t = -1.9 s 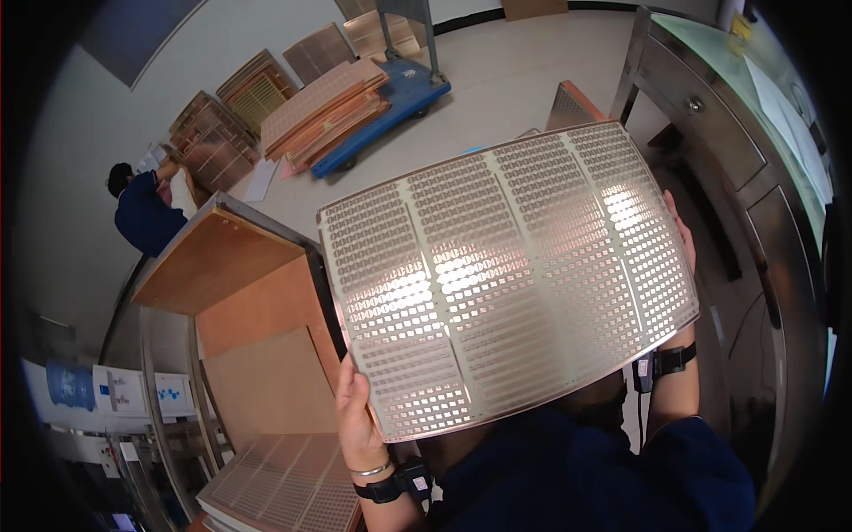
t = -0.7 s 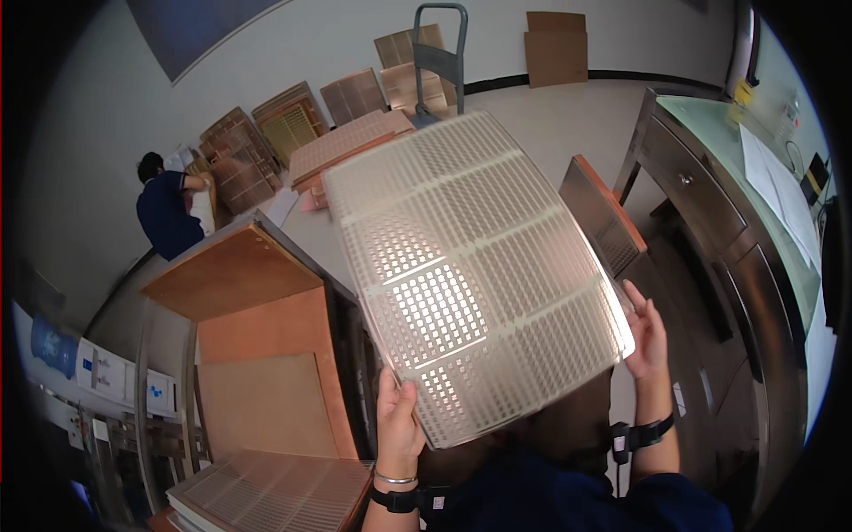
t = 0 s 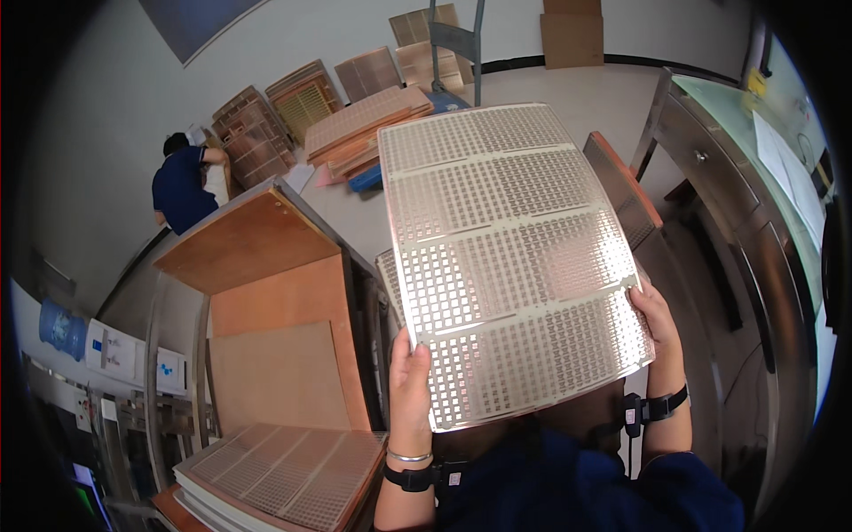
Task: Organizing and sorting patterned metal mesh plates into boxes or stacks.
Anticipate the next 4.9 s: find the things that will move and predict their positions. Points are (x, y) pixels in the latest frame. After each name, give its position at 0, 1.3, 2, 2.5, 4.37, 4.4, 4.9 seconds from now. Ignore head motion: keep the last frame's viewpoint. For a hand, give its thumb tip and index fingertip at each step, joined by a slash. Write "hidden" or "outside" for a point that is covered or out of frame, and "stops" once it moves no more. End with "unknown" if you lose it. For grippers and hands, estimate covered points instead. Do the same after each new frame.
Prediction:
patterned copper mesh plate: (509, 259) (508, 213) (521, 271) (514, 281) (521, 258) (522, 286) (521, 332)
left hand: (423, 344)/(422, 317) (479, 356)/(474, 325) (395, 348)/(405, 328) (386, 345)/(395, 326) (331, 363)/(331, 350) (336, 359)/(334, 348) (344, 348)/(343, 322)
right hand: (633, 288)/(615, 271) (576, 325)/(554, 307) (692, 283)/(685, 266) (682, 286)/(673, 270) (678, 281)/(672, 263) (679, 275)/(673, 256) (660, 278)/(654, 257)

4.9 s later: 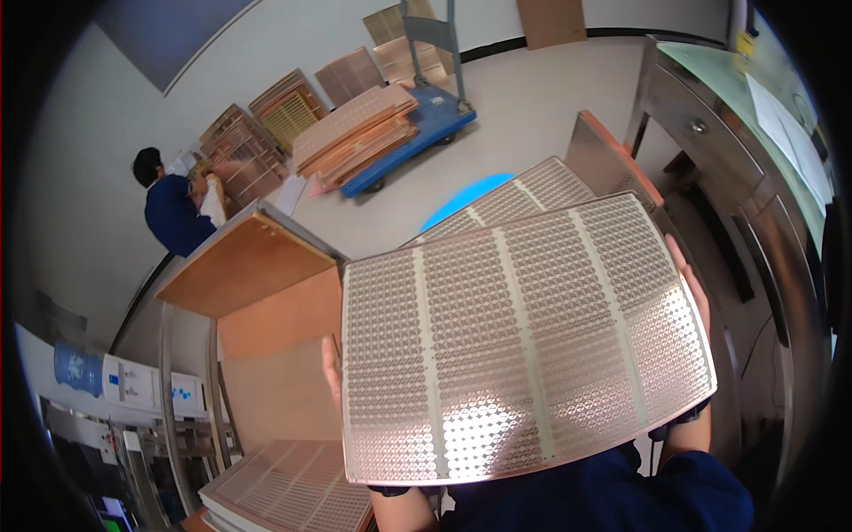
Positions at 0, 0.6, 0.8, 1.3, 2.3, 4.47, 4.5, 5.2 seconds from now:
patterned copper mesh plate: (522, 339) (491, 282) (495, 278) (471, 278) (272, 410) (258, 487) stops
patterned copper mesh plate: (519, 202) (519, 202) (519, 202) (519, 202) (519, 202) (505, 279) (510, 276) (516, 270)
left hand: (344, 366)/(343, 339) (420, 402)/(416, 362) (405, 393)/(398, 359) (386, 399)/(376, 370) (405, 394)/(415, 383) (365, 364)/(368, 348) (363, 365)/(366, 350) (335, 375)/(345, 367)
right hand: (669, 269)/(662, 244) (667, 278)/(654, 255) (660, 286)/(644, 252) (635, 309)/(615, 266) (355, 410)/(367, 407) (674, 248)/(658, 241) (674, 250)/(657, 242) (657, 271)/(643, 255)

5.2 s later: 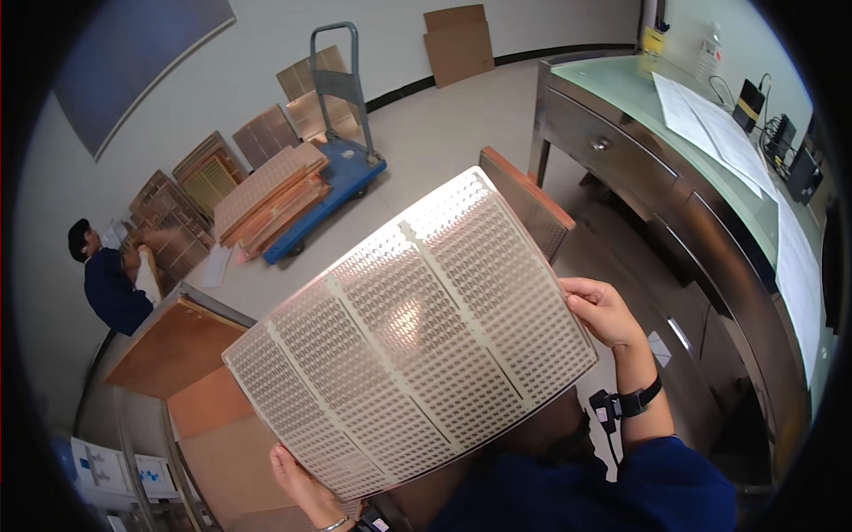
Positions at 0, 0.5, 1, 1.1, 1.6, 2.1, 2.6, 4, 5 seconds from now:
patterned copper mesh plate: (399, 343) (442, 409) (401, 387) (381, 362) (358, 314) (376, 278) (403, 328) (458, 414) (466, 323)
left hand: (278, 448)/(286, 439) (263, 455)/(265, 441) (281, 456)/(289, 424) (300, 451)/(310, 422) (346, 445)/(337, 416) (310, 447)/(328, 405) (319, 438)/(318, 422) (282, 456)/(276, 439) (361, 450)/(370, 428)
right hand: (567, 299)/(550, 286) (603, 255)/(591, 246) (553, 298)/(534, 300) (541, 298)/(520, 295) (565, 278)/(520, 278) (518, 339)/(496, 310) (609, 264)/(586, 247) (606, 270)/(592, 258) (574, 291)/(549, 286)

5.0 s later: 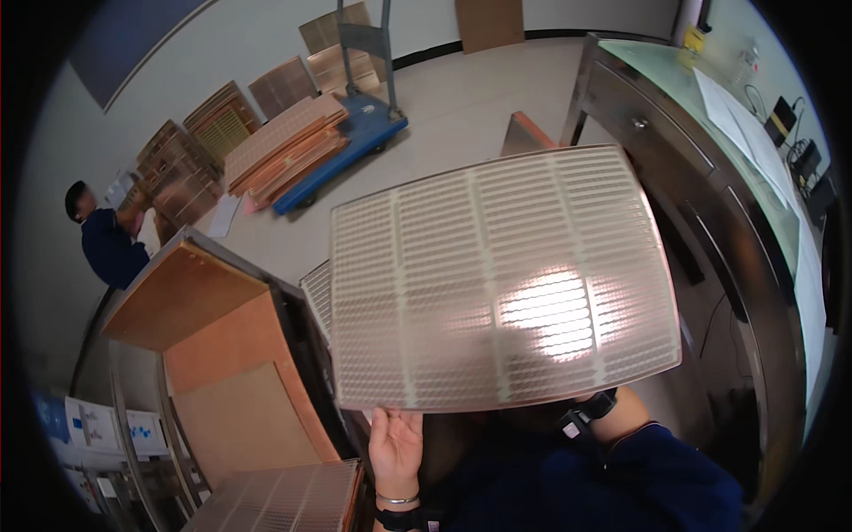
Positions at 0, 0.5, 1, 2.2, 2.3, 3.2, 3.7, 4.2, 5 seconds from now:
patterned copper mesh plate: (499, 282) (408, 287) (362, 309) (254, 521) (250, 512) stops
patterned copper mesh plate: (318, 295) (318, 295) (318, 295) (318, 295) (318, 295) (410, 300) (426, 297) (407, 294) (410, 315)
left hand: (367, 412)/(378, 388) (316, 405)/(320, 384) (300, 424)/(305, 399) (358, 420)/(361, 411) (353, 421)/(357, 411) (310, 402)/(306, 384) (289, 414)/(287, 394) (281, 419)/(278, 403) (269, 408)/(271, 399)
right hand: (602, 265)/(578, 257) (574, 260)/(544, 248) (555, 274)/(528, 262) (349, 488)/(329, 483) (347, 466)/(325, 461) (582, 236)/(570, 224) (586, 235)/(561, 235) (589, 248)/(573, 236) (593, 252)/(576, 245)

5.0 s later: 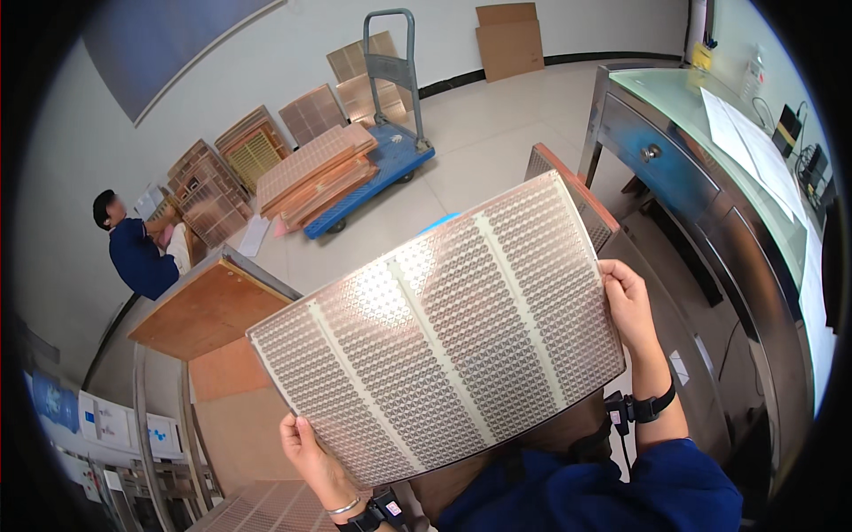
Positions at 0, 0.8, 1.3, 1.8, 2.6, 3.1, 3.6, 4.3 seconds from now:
patterned copper mesh plate: (437, 335) (445, 347) (451, 336) (502, 382) (497, 306) (437, 317) (394, 321) (275, 374)
left hand: (296, 419)/(299, 411) (305, 422)/(312, 417) (301, 430)/(299, 419) (340, 419)/(336, 417) (348, 424)/(368, 390) (369, 422)/(367, 400) (342, 430)/(334, 407) (332, 456)/(314, 446)
right hand: (607, 277)/(590, 272) (603, 292)/(590, 284) (625, 280)/(619, 266) (677, 267)/(668, 272) (588, 257)/(568, 248) (601, 274)/(566, 267) (566, 311)/(549, 294) (374, 384)/(378, 385)

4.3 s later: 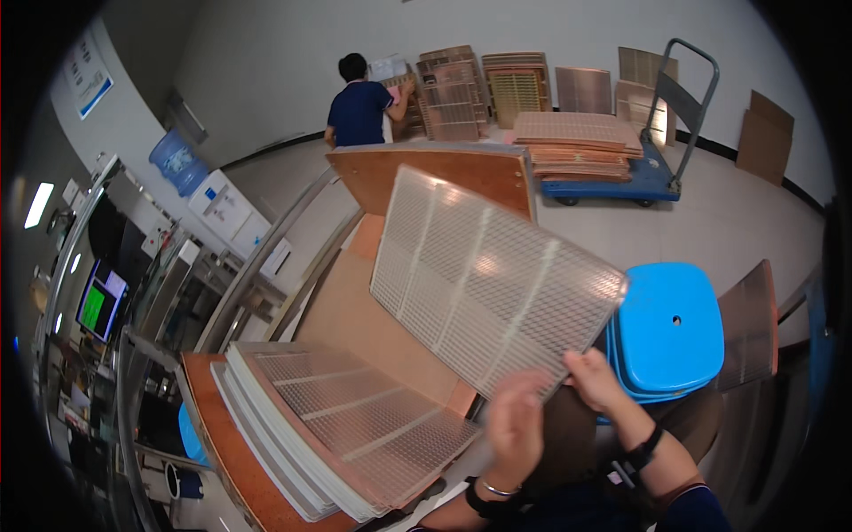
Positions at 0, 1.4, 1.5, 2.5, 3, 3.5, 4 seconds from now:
thick stack of copper plates: (748, 326) (748, 326) (748, 326) (757, 396) (749, 419) (739, 414) (708, 412)
left hand: (532, 398)/(527, 379) (623, 402)/(627, 396) (624, 402)/(628, 397) (627, 380)/(635, 362) (702, 402)/(701, 394) (724, 373)/(704, 356) (722, 384)/(699, 358)
right hand: (566, 357)/(561, 359) (745, 391)/(762, 387) (743, 389)/(762, 387) (714, 447)/(721, 445) (686, 491)/(700, 483) (665, 499)/(684, 480) (649, 502)/(635, 502)

